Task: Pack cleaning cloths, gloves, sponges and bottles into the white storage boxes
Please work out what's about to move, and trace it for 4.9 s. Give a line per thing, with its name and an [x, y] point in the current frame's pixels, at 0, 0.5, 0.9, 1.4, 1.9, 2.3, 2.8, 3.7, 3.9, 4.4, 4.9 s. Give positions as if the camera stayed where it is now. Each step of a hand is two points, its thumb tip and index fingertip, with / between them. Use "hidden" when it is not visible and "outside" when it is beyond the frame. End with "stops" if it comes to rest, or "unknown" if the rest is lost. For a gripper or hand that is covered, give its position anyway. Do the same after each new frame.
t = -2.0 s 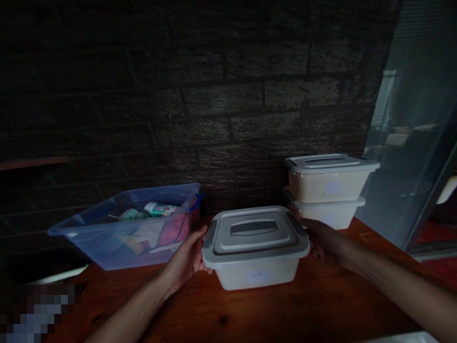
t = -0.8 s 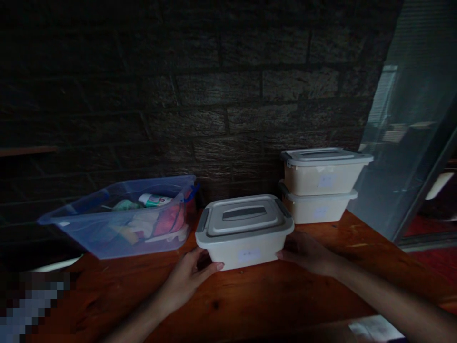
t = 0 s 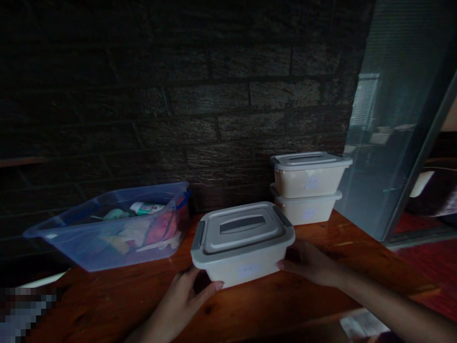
white storage box with grey lid: [243, 247] [307, 258] [347, 249] [343, 247] [346, 246] [347, 245] [346, 253] stops
white storage box with label: [310, 180] [310, 180] [310, 180] [310, 180] [310, 180] [310, 180] [310, 180] [259, 174] [227, 202] [226, 247] [215, 270]
light grey lid with handle: [310, 160] [310, 160] [310, 160] [310, 160] [310, 160] [310, 160] [310, 160] [261, 144] [225, 172] [222, 219] [212, 235]
left hand: [219, 285]/[220, 271] [276, 297]/[274, 276] [320, 279]/[313, 253] [320, 273]/[307, 251] [320, 277]/[307, 248] [317, 279]/[310, 248] [275, 177]/[268, 173] [230, 142]/[234, 151] [192, 174]/[196, 177] [190, 223]/[193, 229] [176, 237]/[177, 249]
right hand: [282, 266]/[274, 255] [355, 279]/[336, 252] [394, 275]/[372, 247] [391, 272]/[367, 242] [391, 272]/[365, 244] [395, 276]/[367, 243] [416, 177]/[406, 178] [298, 144]/[296, 154] [261, 170]/[265, 178] [255, 210]/[260, 216] [248, 223]/[251, 233]

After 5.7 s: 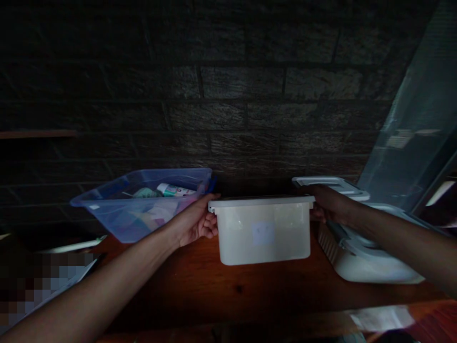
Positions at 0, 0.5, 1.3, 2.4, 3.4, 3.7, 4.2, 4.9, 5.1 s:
white storage box with label: [264, 232] [267, 231] [258, 245] [252, 247] [255, 237] stops
light grey lid with handle: [261, 200] [264, 199] [256, 213] [251, 218] [250, 211] [259, 189] [341, 171] [394, 193] [396, 197]
left hand: [220, 197]/[215, 216] [226, 195]/[222, 217] [224, 214]/[224, 232] [207, 219]/[207, 223] unknown
right hand: [295, 193]/[303, 203] [299, 190]/[307, 198] [290, 207]/[291, 215] [294, 216]/[296, 217] [288, 203]/[298, 213] [298, 185]/[301, 191] [393, 175]/[384, 177] outside/[438, 177] outside/[443, 180]

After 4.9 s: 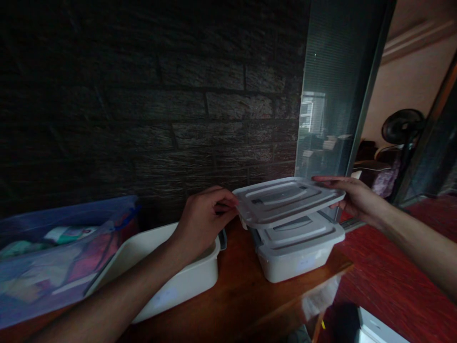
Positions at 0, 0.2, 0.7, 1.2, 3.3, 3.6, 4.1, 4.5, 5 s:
white storage box with label: [168, 276] [168, 276] [168, 276] [168, 276] [168, 276] [168, 276] [178, 270] [181, 272] [181, 274]
light grey lid with handle: [287, 199] [291, 202] [299, 201] [296, 210] [301, 221] stops
left hand: [238, 210]/[239, 207] [247, 215]/[251, 212] [253, 206]/[259, 201] [249, 219]/[259, 215] [226, 230]/[227, 206] [143, 231]/[151, 221] [142, 237]/[152, 234] [130, 247]/[143, 236] [132, 246]/[146, 235]
right hand: [323, 186]/[314, 180] [328, 191]/[320, 182] [333, 192]/[328, 185] unknown

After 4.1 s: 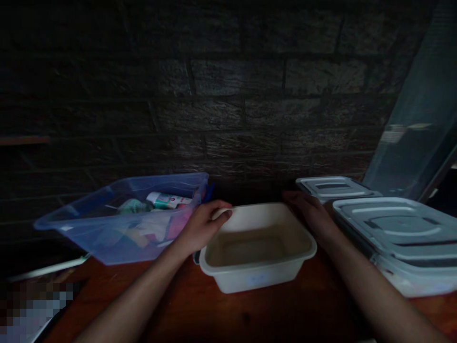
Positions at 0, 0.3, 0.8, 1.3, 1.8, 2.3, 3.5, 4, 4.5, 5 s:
white storage box with label: [257, 249] [258, 251] [261, 254] [268, 250] [265, 252] [258, 251] [266, 257] stops
green cleaning cloth: [133, 207] [133, 207] [133, 207] [133, 207] [133, 207] [133, 207] [133, 207] [129, 205] [118, 180] [220, 164]
left hand: [233, 211]/[236, 209] [220, 217]/[225, 209] [221, 217]/[226, 208] [219, 218]/[225, 209] [218, 219]/[225, 209] [216, 218]/[225, 216] unknown
right hand: [291, 195]/[284, 193] [288, 210]/[277, 205] [289, 211]/[278, 201] [288, 212]/[279, 204] [288, 212]/[280, 205] [289, 210]/[282, 201] [274, 201]/[264, 201] [270, 202]/[260, 205] [263, 205]/[255, 209] [245, 182]/[245, 161]

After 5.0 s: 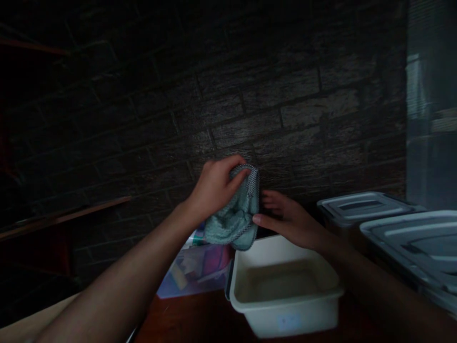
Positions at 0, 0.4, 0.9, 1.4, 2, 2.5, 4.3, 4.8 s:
green cleaning cloth: [234, 212] [257, 240] [269, 240] [270, 233] [267, 244] [263, 238] [260, 222] [271, 215]
left hand: [248, 170]/[246, 171] [239, 183]/[241, 188] [249, 216]/[249, 213] [243, 203]/[245, 211] [261, 215]/[262, 218] [255, 212]/[258, 220] [204, 189]/[217, 190] [243, 210]/[245, 202]
right hand: [256, 218]/[257, 198] [286, 215]/[282, 219] [307, 203]/[304, 209] [309, 202]/[304, 208] [280, 219]/[284, 227] [285, 200]/[276, 200] unknown

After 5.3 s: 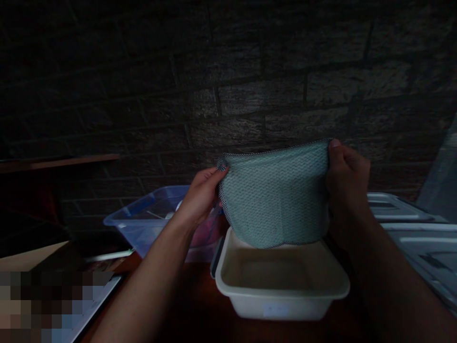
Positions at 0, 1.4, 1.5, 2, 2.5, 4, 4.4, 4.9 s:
green cleaning cloth: [276, 196] [276, 231] [272, 230] [297, 244] [280, 242] [270, 196] stops
left hand: [231, 168]/[233, 178] [250, 196]/[245, 216] [248, 192]/[241, 212] [262, 195]/[263, 179] [261, 191]/[261, 194] [213, 159]/[214, 162] [217, 159]/[217, 160] [227, 161]/[232, 168]
right hand: [336, 142]/[340, 170] [304, 159]/[303, 174] [303, 162]/[304, 179] [288, 178]/[281, 180] [263, 226]/[255, 180] [328, 141]/[322, 147] [343, 137]/[332, 147] [338, 140]/[327, 150]

